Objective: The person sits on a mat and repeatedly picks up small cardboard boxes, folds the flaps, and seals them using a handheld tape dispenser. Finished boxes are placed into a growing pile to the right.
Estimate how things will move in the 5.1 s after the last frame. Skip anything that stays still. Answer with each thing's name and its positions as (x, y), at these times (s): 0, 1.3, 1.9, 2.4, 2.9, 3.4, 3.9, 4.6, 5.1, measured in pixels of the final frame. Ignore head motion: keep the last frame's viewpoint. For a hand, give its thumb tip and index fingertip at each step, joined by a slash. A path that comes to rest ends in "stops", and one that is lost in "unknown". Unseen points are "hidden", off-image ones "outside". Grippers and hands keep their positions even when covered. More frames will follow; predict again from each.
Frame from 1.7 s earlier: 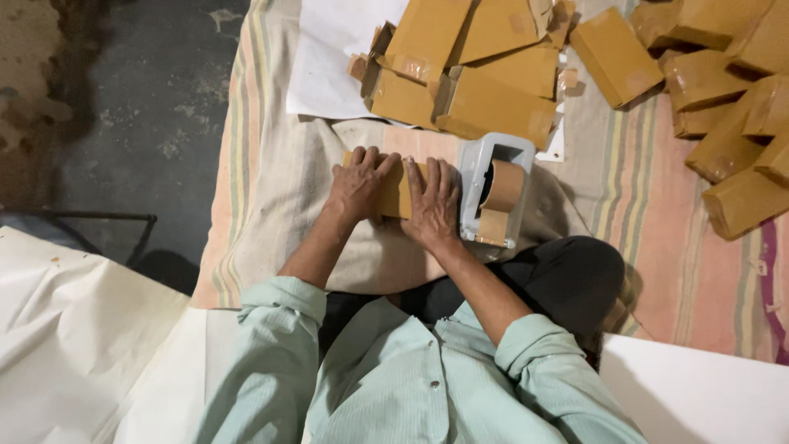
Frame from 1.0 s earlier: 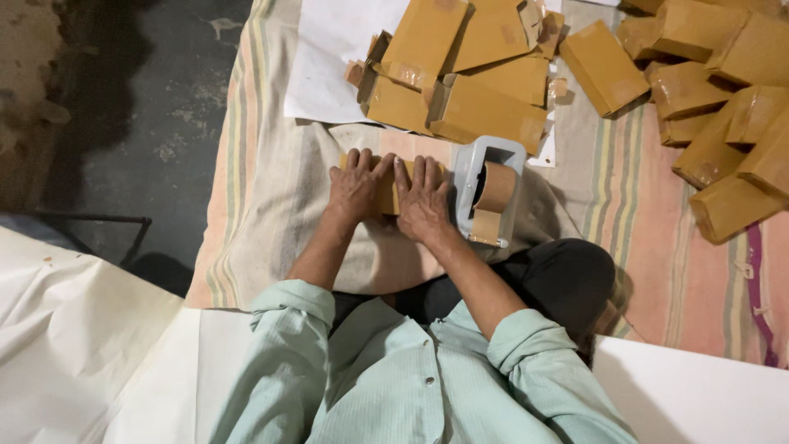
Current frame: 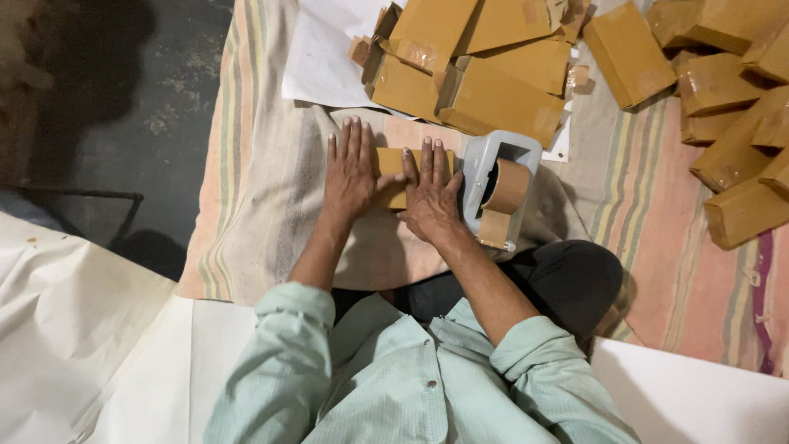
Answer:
small brown cardboard box: (394, 178) (394, 195) (404, 232) outside (708, 162) stops
small brown cardboard box: (505, 104) (505, 104) (505, 104) (505, 104) (505, 104) (487, 104) (461, 101) (465, 96) (399, 99)
left hand: (402, 175)/(362, 123) (381, 228)/(375, 162) (388, 271)/(373, 196) (401, 253)/(389, 211) (392, 216)/(385, 219) (389, 226)/(385, 225) (387, 224)/(383, 221) (390, 222)/(383, 220) (347, 192)/(363, 170)
right hand: (397, 213)/(409, 152) (396, 235)/(402, 154) (441, 252)/(447, 216) outside/(759, 175) (542, 151)/(561, 138) (509, 133)/(527, 136) (514, 122)/(524, 113) (518, 119)/(528, 104) (481, 172)/(476, 154)

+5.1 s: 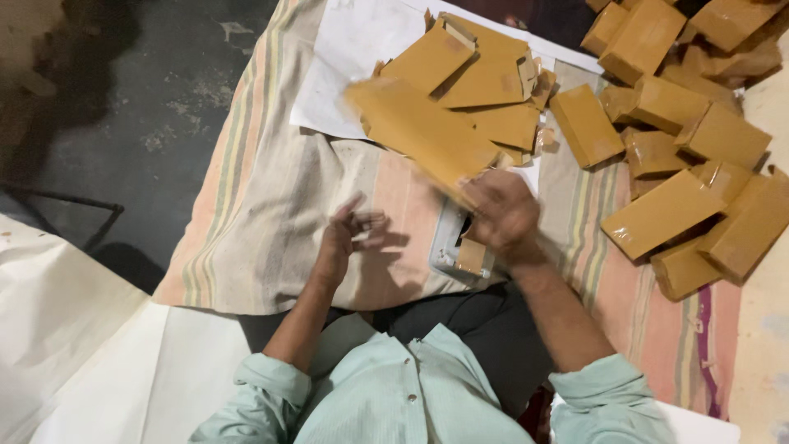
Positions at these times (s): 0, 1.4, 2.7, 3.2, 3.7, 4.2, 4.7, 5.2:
small brown cardboard box: (422, 132) (369, 256) (391, 292) (391, 299) (396, 303) (402, 304) (405, 295) (416, 308)
left hand: (345, 216)/(360, 197) (340, 211)/(333, 187) (360, 230)/(364, 246) (359, 245)/(351, 233) (365, 241)/(370, 245) (385, 259)/(375, 247) (406, 259)/(405, 244) (434, 289)/(457, 251)
right hand: (470, 205)/(466, 188) (391, 215)/(399, 194) (417, 218)/(402, 221) (387, 236)/(389, 240) (397, 238)/(391, 246) (405, 226)/(393, 242) (494, 259)/(493, 260) (470, 248)/(461, 256)

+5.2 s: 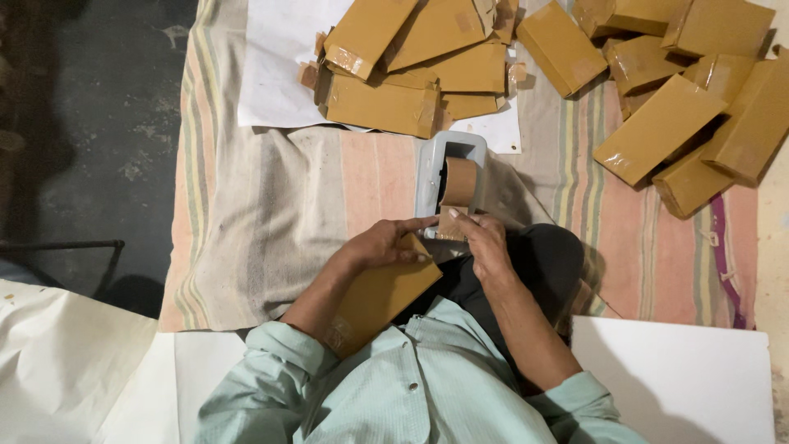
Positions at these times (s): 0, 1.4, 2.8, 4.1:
small brown cardboard box: (376, 294) (376, 298) (361, 281) (350, 280)
left hand: (420, 261)/(438, 217) (414, 265)/(434, 222) (381, 283)/(353, 266) (347, 283)/(354, 244)
right hand: (453, 211)/(446, 220) (438, 259)/(442, 261) (390, 267)/(392, 288) (351, 268)/(362, 239)

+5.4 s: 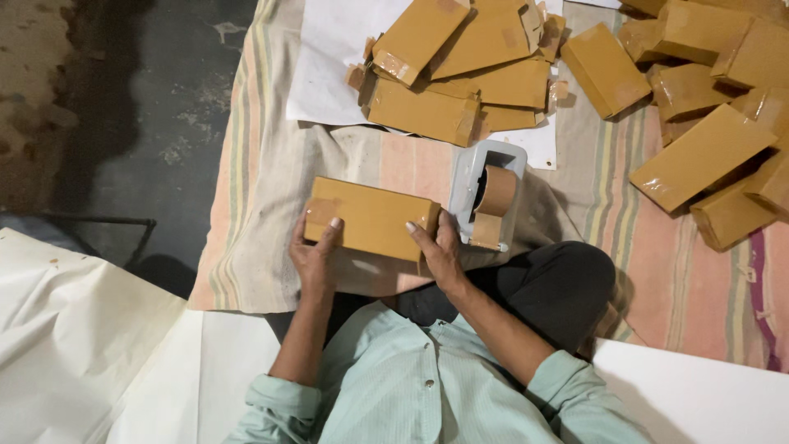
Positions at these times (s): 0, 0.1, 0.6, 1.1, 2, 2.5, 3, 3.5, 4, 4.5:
small brown cardboard box: (370, 220) (380, 223) (356, 210) (395, 224) (393, 257) (402, 269) (408, 272) (407, 272) (410, 273) (415, 275)
left hand: (336, 222)/(315, 206) (339, 219)/(323, 206) (316, 207)/(298, 197) (348, 248)/(338, 243) (377, 221)/(377, 215) (374, 221)/(360, 199) (387, 217)/(382, 214) (388, 220)/(383, 220) (394, 222)/(392, 217) (394, 222)/(398, 215)
right hand: (412, 225)/(422, 209) (415, 224)/(417, 211) (420, 238)/(423, 203) (432, 220)/(425, 210) (407, 248)/(418, 208) (415, 222)/(410, 225) (413, 223)/(415, 209) (410, 230)/(416, 218) (415, 234)/(412, 216) (412, 232)/(406, 227)

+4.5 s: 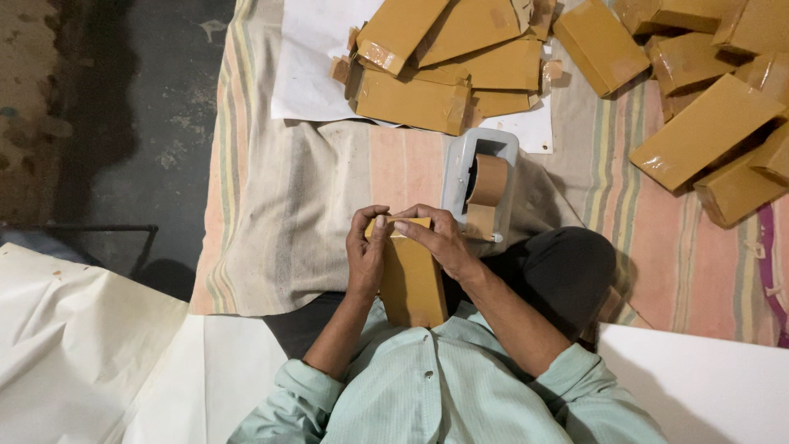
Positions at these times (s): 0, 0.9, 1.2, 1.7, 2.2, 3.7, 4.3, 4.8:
small brown cardboard box: (407, 271) (403, 274) (406, 273) (403, 279) (404, 279) (383, 188) (372, 192) (378, 192)
left hand: (382, 218)/(386, 212) (393, 218)/(384, 223) (397, 214)/(386, 220) (395, 219)/(383, 225) (389, 249)/(383, 218) (345, 173)/(324, 146) (345, 196)/(319, 179) (348, 159)/(329, 143)
right hand: (400, 228)/(395, 223) (395, 261)/(403, 222) (398, 260)/(405, 226) (393, 266)/(405, 203) (395, 257)/(407, 231) (397, 199)/(421, 166) (380, 187)/(404, 149) (380, 187)/(404, 148)

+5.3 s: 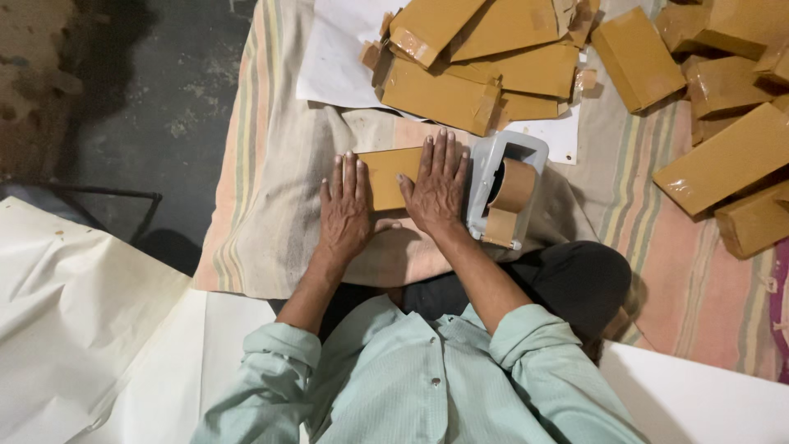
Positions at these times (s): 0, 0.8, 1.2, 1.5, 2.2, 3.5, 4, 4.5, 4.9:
small brown cardboard box: (397, 179) (393, 195) (396, 183) (393, 192) (401, 169) (402, 168) (401, 166) (405, 170) (407, 174)
left hand: (399, 226)/(357, 164) (372, 189)/(353, 172) (367, 180)/(336, 154) (397, 230)/(343, 182) (384, 205)/(396, 138) (380, 195)/(360, 159) (373, 174)/(355, 145) (407, 202)/(399, 139) (386, 214)/(400, 138)
right hand: (400, 178)/(432, 138) (407, 200)/(434, 173) (414, 163)/(431, 140) (423, 164)/(428, 144) (401, 206)/(415, 138) (412, 209)/(417, 139) (409, 209)/(415, 138) (409, 215)/(421, 146) (416, 227)/(448, 186)

